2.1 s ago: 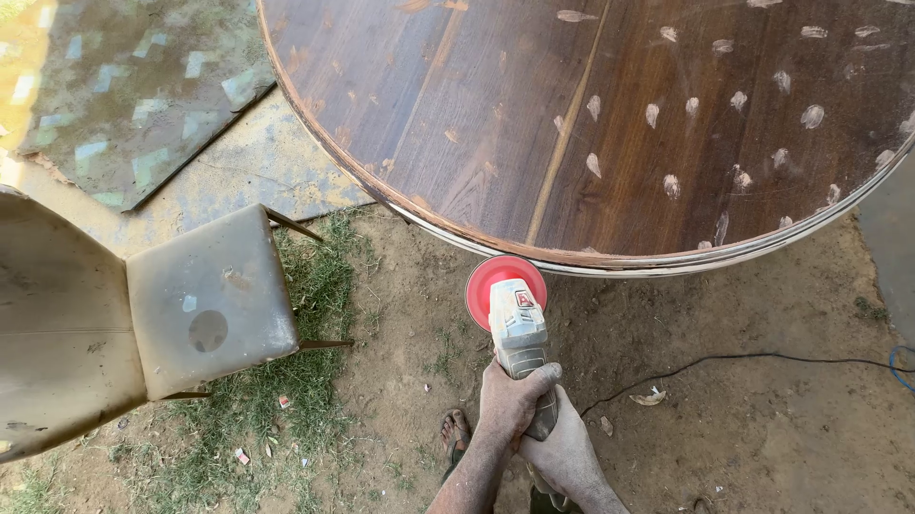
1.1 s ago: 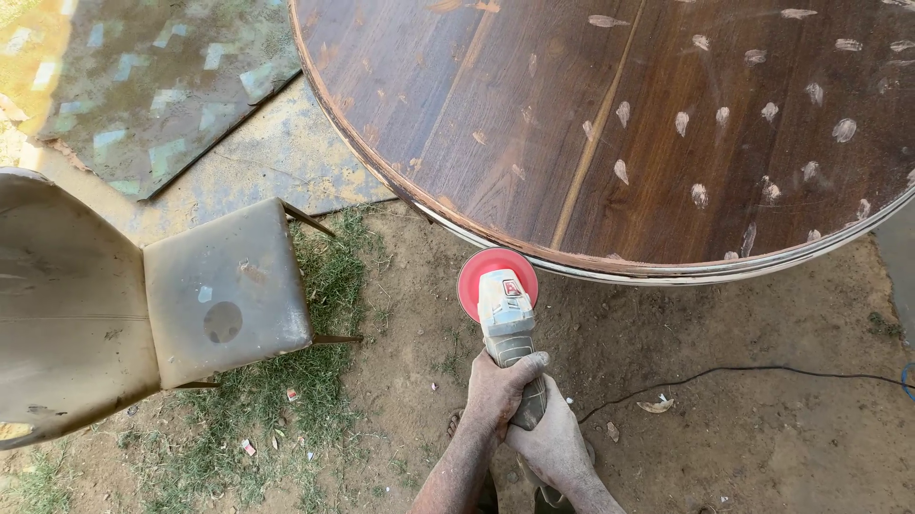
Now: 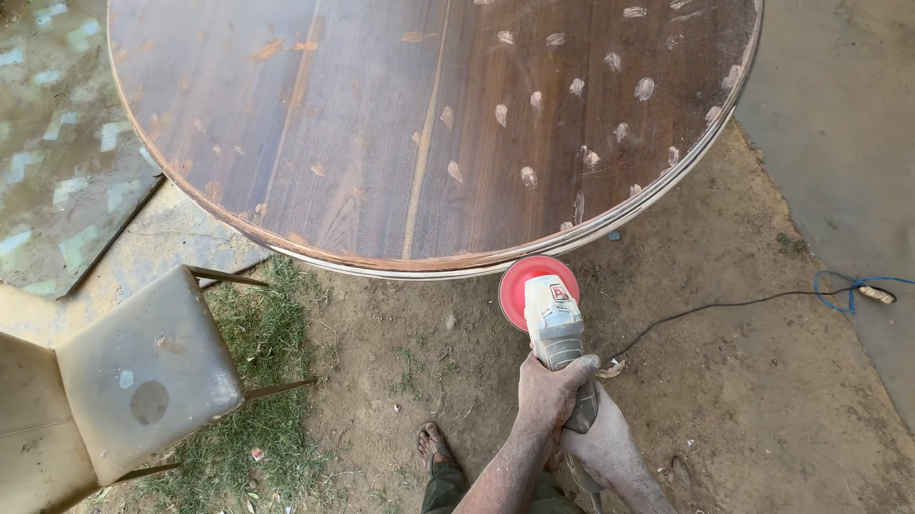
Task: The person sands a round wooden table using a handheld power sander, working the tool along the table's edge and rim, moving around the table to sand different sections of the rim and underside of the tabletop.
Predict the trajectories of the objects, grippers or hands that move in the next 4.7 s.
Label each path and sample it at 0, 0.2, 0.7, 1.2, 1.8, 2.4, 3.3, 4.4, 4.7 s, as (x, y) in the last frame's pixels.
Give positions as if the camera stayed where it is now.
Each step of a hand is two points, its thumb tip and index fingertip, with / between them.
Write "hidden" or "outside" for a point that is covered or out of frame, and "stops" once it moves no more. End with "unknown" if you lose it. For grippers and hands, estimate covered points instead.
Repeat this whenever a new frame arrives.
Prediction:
power sander with red disc: (555, 324) (579, 316) (543, 328) (447, 335) (371, 322) (441, 328) (540, 324) (321, 301) (356, 305)
left hand: (592, 364)/(570, 351) (619, 358)/(594, 343) (579, 371)/(557, 355) (481, 371)/(468, 364) (407, 350)/(407, 343) (477, 359)/(472, 352) (567, 368)/(547, 345) (353, 326)/(360, 320) (386, 331)/(390, 322)
right hand: (551, 431)/(573, 384) (570, 421)/(589, 381) (528, 431)/(555, 386) (450, 442)/(478, 386) (390, 411)/(415, 351) (457, 414)/(480, 353) (523, 417)/(547, 377) (348, 384)/(366, 322) (381, 387)/(405, 332)

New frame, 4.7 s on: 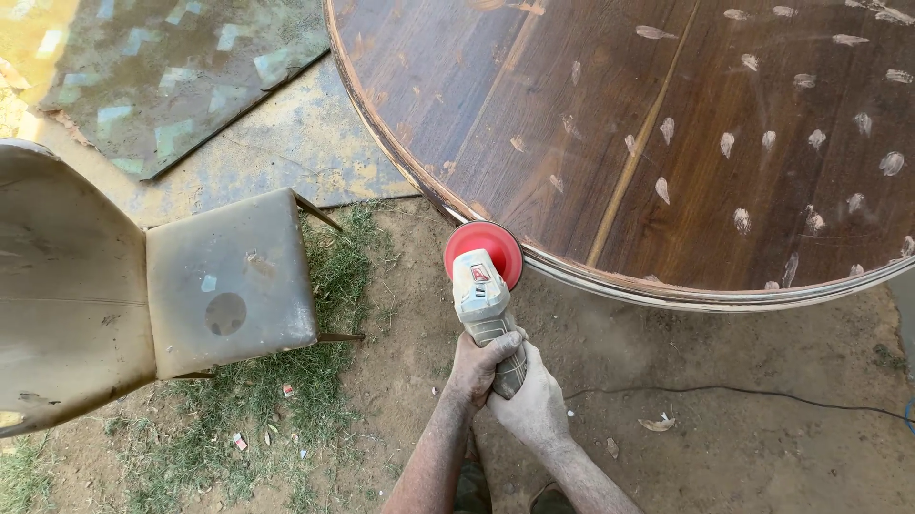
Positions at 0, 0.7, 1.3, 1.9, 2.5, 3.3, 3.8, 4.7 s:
power sander with red disc: (483, 297) (579, 357) (504, 317) (663, 350) (572, 321) (658, 331) (747, 346) (685, 376)
left hand: (517, 337)/(514, 327) (616, 404)/(600, 383) (543, 356)/(537, 334) (724, 391)/(708, 373) (622, 352)/(604, 329) (725, 361)/(699, 338) (823, 384)/(795, 367) (692, 396)/(714, 397)
right hand: (489, 390)/(522, 340) (564, 442)/(598, 390) (524, 400)/(547, 349) (691, 434)/(705, 376) (616, 402)/(617, 339) (706, 410)/(704, 348) (783, 429)/(784, 376) (662, 472)/(731, 425)

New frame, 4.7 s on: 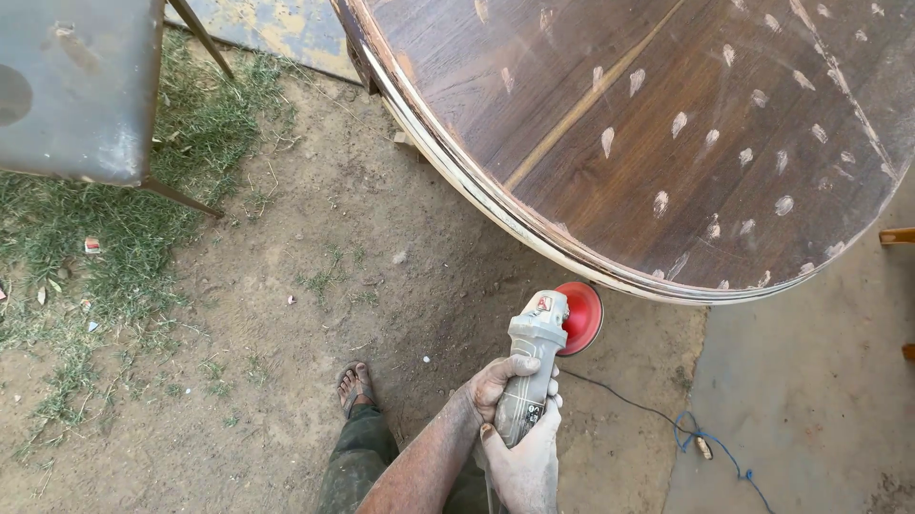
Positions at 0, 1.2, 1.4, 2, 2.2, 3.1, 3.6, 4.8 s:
power sander with red disc: (539, 346) (544, 342) (537, 340) (552, 342) (550, 342) (552, 342) (502, 339) (344, 227)
left hand: (538, 364)/(556, 370) (542, 355)/(562, 366) (537, 351)/(555, 363) (546, 361)/(569, 372) (546, 359)/(565, 371) (548, 358)/(569, 369) (508, 357)/(519, 362) (344, 258)/(365, 264)
right hand: (485, 425)/(559, 397) (493, 422)/(565, 392) (489, 418)/(560, 388) (494, 423)/(572, 400) (492, 418)/(569, 397) (495, 420)/(571, 395) (469, 425)/(522, 380) (306, 325)/(382, 280)

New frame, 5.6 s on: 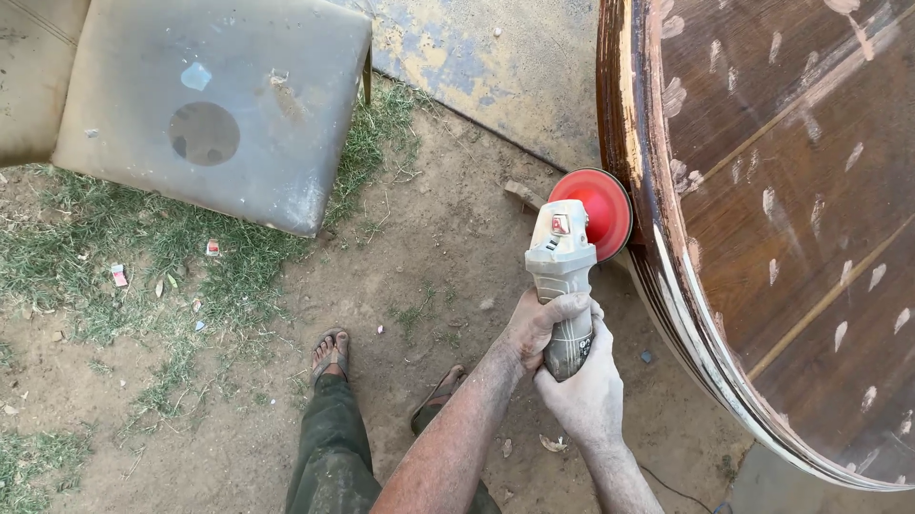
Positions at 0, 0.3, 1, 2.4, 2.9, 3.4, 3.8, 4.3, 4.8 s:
power sander with red disc: (565, 261) (569, 262) (569, 310) (567, 281) (575, 290) (566, 304) (574, 276) (577, 326) (577, 271)
left hand: (581, 300)/(587, 288) (591, 302)/(594, 293) (591, 347)/(592, 333) (580, 318)/(593, 307) (589, 324)/(602, 318) (578, 339)/(590, 328) (586, 309)/(602, 303) (589, 358)/(603, 350) (591, 306)/(604, 300)
right hand: (535, 361)/(598, 310) (543, 368)/(607, 314) (537, 400)/(600, 353) (547, 383)/(606, 326) (555, 392)/(616, 339) (544, 403)/(607, 354) (558, 378)/(618, 323) (553, 424)/(617, 372) (555, 378)/(618, 319)

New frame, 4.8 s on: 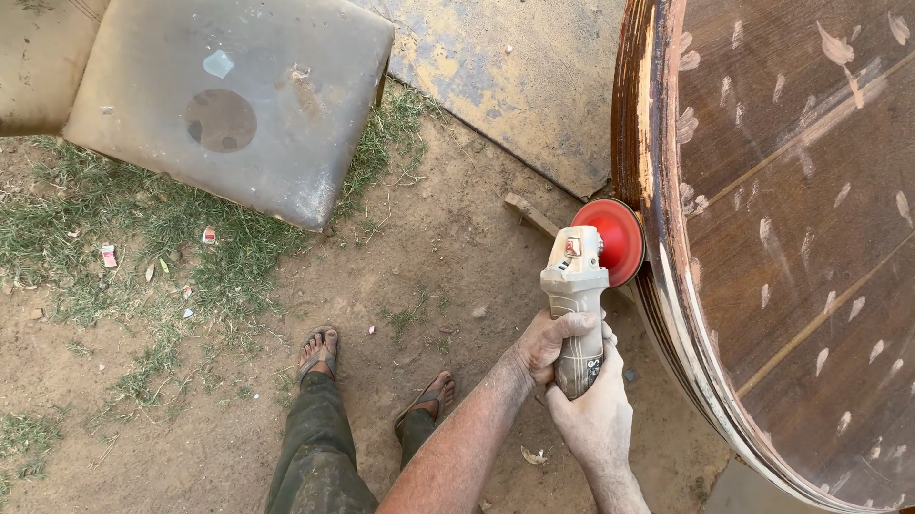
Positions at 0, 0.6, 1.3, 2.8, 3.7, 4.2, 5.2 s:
power sander with red disc: (578, 286) (564, 343) (544, 248) (550, 332) (571, 325) (581, 391) (588, 351)
left hand: (590, 320)/(601, 315) (581, 376)/(585, 365) (571, 302)/(552, 286) (576, 384)/(559, 363) (603, 368)/(597, 357) (624, 441)/(616, 421) (624, 392)/(627, 372)
right hand: (551, 388)/(614, 334) (533, 432)/(594, 391) (496, 357)/(541, 309) (510, 436)/(553, 386) (553, 432)/(603, 375) (562, 488)/(611, 426) (591, 459)/(634, 392)

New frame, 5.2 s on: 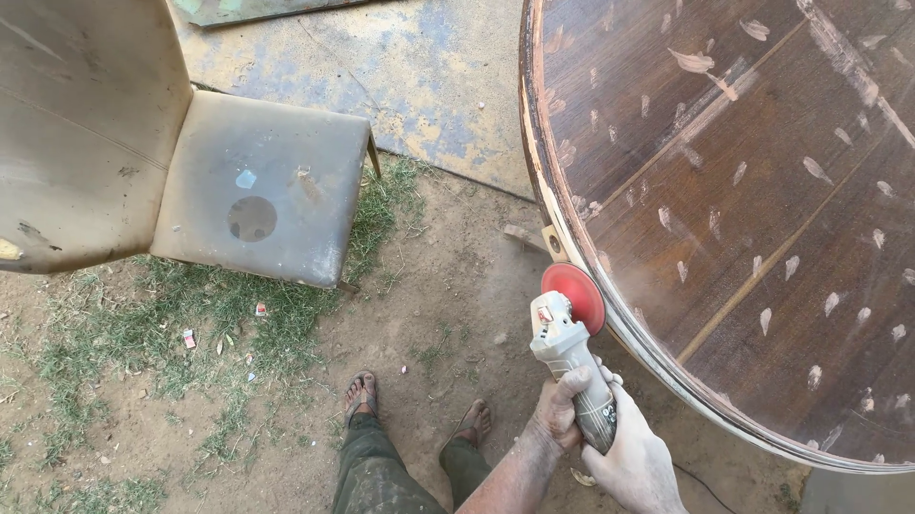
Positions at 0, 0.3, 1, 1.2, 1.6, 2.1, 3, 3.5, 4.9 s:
power sander with red disc: (565, 346) (599, 402) (517, 280) (518, 254) (541, 307) (566, 373) (498, 232) (513, 270) (515, 309)
left hand: (589, 372)/(600, 358) (630, 431)/(636, 412) (541, 311)/(539, 311) (542, 283)/(538, 286) (573, 342)/(561, 329) (598, 413)/(582, 395) (528, 260)/(514, 262) (545, 302)/(523, 299) (545, 352)/(528, 341)
right hand: (587, 445)/(620, 378) (620, 492)/(649, 430) (512, 381)/(544, 324) (509, 354)/(543, 301) (531, 405)/(566, 356) (546, 456)/(577, 409) (483, 332)/(512, 284) (495, 372)/(523, 322) (491, 416)/(520, 366)

